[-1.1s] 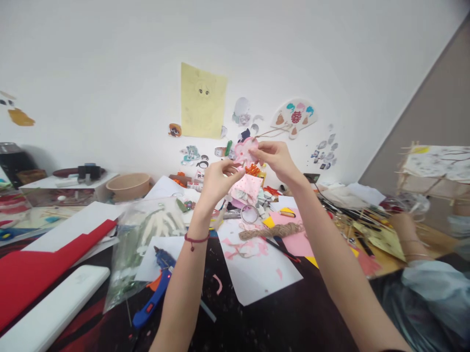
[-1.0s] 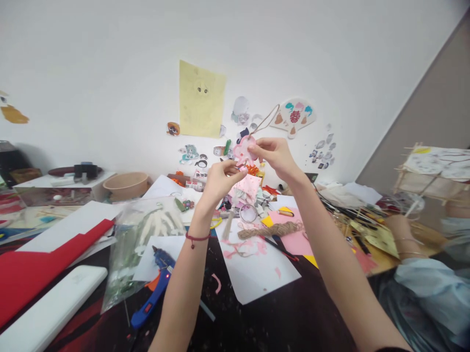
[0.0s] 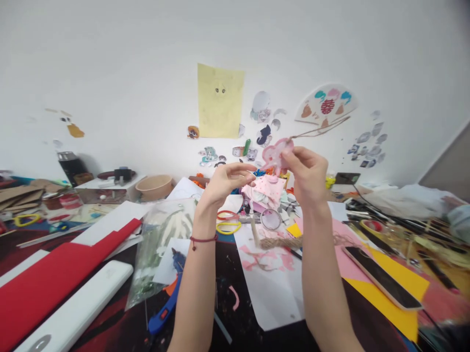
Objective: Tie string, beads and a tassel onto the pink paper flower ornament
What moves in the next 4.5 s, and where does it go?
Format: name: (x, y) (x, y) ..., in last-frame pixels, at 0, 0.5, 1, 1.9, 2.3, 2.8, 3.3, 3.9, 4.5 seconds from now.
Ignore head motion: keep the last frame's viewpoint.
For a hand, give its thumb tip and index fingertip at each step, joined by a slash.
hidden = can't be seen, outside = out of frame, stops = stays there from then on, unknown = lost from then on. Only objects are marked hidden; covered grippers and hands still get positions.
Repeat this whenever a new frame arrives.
pink paper flower ornament with twine loop and bead: (278, 155) (278, 157) (280, 155) (277, 153) (280, 149) (282, 153) (275, 158) (291, 158) (292, 157)
beige tassel on a string: (255, 231) (256, 221) (241, 225) (248, 224) (248, 232) (257, 230) (247, 226) (242, 219) (246, 224)
left hand: (255, 179)/(255, 171) (262, 176)/(259, 165) (265, 174)/(258, 164) (279, 173)/(269, 169) (280, 170)/(264, 165) (281, 171)/(265, 168) (275, 169)/(265, 173) (266, 167)/(260, 165) (268, 165)/(258, 166)
right hand: (281, 152)/(282, 154) (281, 151)/(282, 160) (283, 152)/(283, 162) (278, 153)/(282, 164) (270, 161)/(275, 156) (270, 162)/(271, 155) (270, 163)/(267, 164) (267, 170)/(274, 158) (277, 170)/(271, 153)

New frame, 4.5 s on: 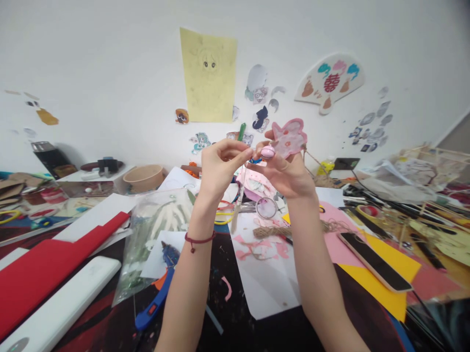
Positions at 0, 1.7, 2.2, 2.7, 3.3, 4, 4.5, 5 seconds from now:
pink paper flower ornament with twine loop and bead: (289, 138) (293, 138) (304, 136) (302, 136) (300, 137) (282, 145) (245, 159) (253, 158)
beige tassel on a string: (235, 217) hidden (288, 231) (258, 215) (234, 203) (226, 206) (217, 208) (224, 213)
right hand: (270, 154)/(265, 134) (266, 148)/(272, 140) (274, 148)/(277, 140) (279, 139)/(276, 138) (276, 144)/(277, 141) (263, 150)/(264, 161) (292, 203)/(313, 219) unknown

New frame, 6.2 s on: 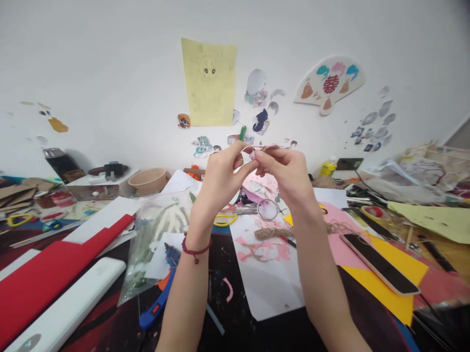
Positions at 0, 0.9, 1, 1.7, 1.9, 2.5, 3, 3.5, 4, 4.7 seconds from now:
pink paper flower ornament with twine loop and bead: (263, 148) (278, 140) (277, 137) (270, 147) (276, 144) (290, 142) (301, 141) (312, 138) (308, 138) (295, 137)
beige tassel on a string: hidden (234, 204) (230, 206) (237, 211) (248, 215) (259, 214) (274, 220) (259, 215) (256, 219) (257, 223)
left hand: (258, 159)/(255, 156) (250, 146)/(254, 164) (252, 147)/(253, 167) (268, 164)/(259, 181) (267, 165)/(270, 182) (291, 166)/(282, 170) (304, 185)/(293, 179) (288, 168)/(282, 173) (289, 162)/(283, 161) (279, 160)/(281, 160)
right hand: (254, 149)/(252, 158) (264, 148)/(263, 152) (263, 147)/(263, 151) (260, 159)/(260, 159) (268, 155)/(266, 154) (280, 155)/(280, 156) (293, 151)/(293, 155) (292, 151)/(297, 156) (290, 151)/(295, 159) (283, 150)/(279, 148)

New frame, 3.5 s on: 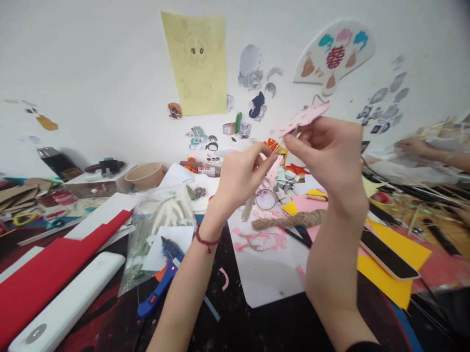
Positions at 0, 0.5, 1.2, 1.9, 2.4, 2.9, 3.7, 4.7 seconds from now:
pink paper flower ornament with twine loop and bead: (303, 119) (298, 120) (283, 120) (285, 121) (277, 112) (273, 117) (270, 122) (282, 123)
beige tassel on a string: (248, 207) (244, 212) (244, 217) (247, 220) (235, 218) (219, 220) (214, 225) (224, 228)
left hand: (278, 156)/(272, 162) (278, 149)/(273, 148) (266, 147)/(269, 147) (260, 137)/(261, 139) (250, 133)/(251, 135) (244, 131)/(246, 135) (246, 139)/(243, 141) (253, 140)/(250, 147)
right hand: (282, 137)/(288, 142) (278, 137)/(285, 145) (269, 136)/(267, 133) (265, 133)/(265, 135) (257, 126)/(257, 125) (262, 126)/(260, 127) (254, 136)/(255, 134) (262, 137)/(263, 139)

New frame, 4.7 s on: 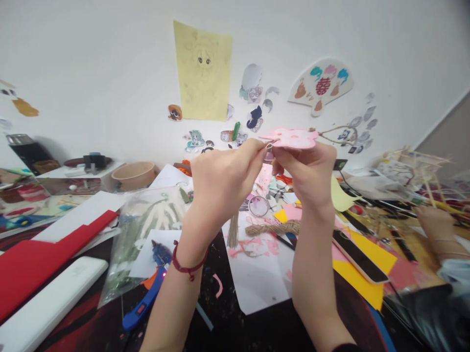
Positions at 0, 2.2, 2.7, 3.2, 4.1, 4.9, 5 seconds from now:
pink paper flower ornament with twine loop and bead: (291, 138) (290, 149) (265, 174) (250, 168) (260, 168) (252, 181) (251, 183)
beige tassel on a string: (233, 230) hidden (229, 255) (231, 226) (243, 216) (240, 221) (238, 216)
right hand: (271, 148)/(273, 149) (265, 164)/(267, 162) (252, 185)/(254, 187) (255, 155)/(245, 165) (261, 142)/(257, 148) (248, 170)/(243, 177) (247, 169)/(242, 175)

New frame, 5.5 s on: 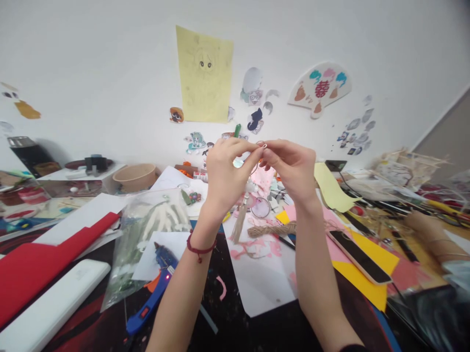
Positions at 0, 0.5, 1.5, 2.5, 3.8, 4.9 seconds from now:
pink paper flower ornament with twine loop and bead: (250, 194) (250, 197) (250, 203) (253, 215) (238, 206) (237, 201)
beige tassel on a string: (239, 224) (242, 216) (258, 216) (263, 225) (247, 205) (247, 211)
left hand: (262, 149)/(264, 155) (257, 150)/(257, 157) (259, 166)/(266, 171) (269, 173)/(270, 173) (261, 149)/(251, 153) (272, 149)/(256, 157)
right hand: (262, 152)/(260, 145) (265, 147)/(264, 146) (273, 146)/(275, 146) (270, 148)/(272, 148) (247, 168)/(240, 164) (254, 163)/(255, 164)

